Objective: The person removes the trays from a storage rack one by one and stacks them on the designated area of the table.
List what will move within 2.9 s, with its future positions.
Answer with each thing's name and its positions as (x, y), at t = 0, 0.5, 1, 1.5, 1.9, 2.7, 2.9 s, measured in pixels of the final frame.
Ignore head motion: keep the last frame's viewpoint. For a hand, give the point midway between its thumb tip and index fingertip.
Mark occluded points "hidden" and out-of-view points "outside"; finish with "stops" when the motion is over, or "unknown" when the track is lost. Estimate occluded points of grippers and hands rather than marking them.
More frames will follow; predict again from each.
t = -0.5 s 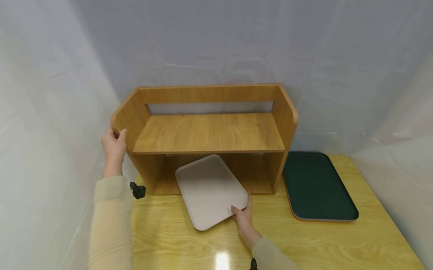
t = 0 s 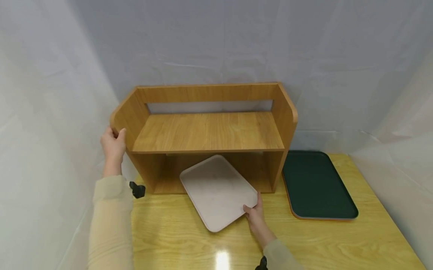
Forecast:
pale pink rectangular tray: (218, 192) (224, 195) (230, 199) (232, 205) (235, 208) (244, 204) (248, 201)
right hand: (245, 197) (255, 194) (264, 189) (270, 186) (273, 184) (285, 181) (291, 181)

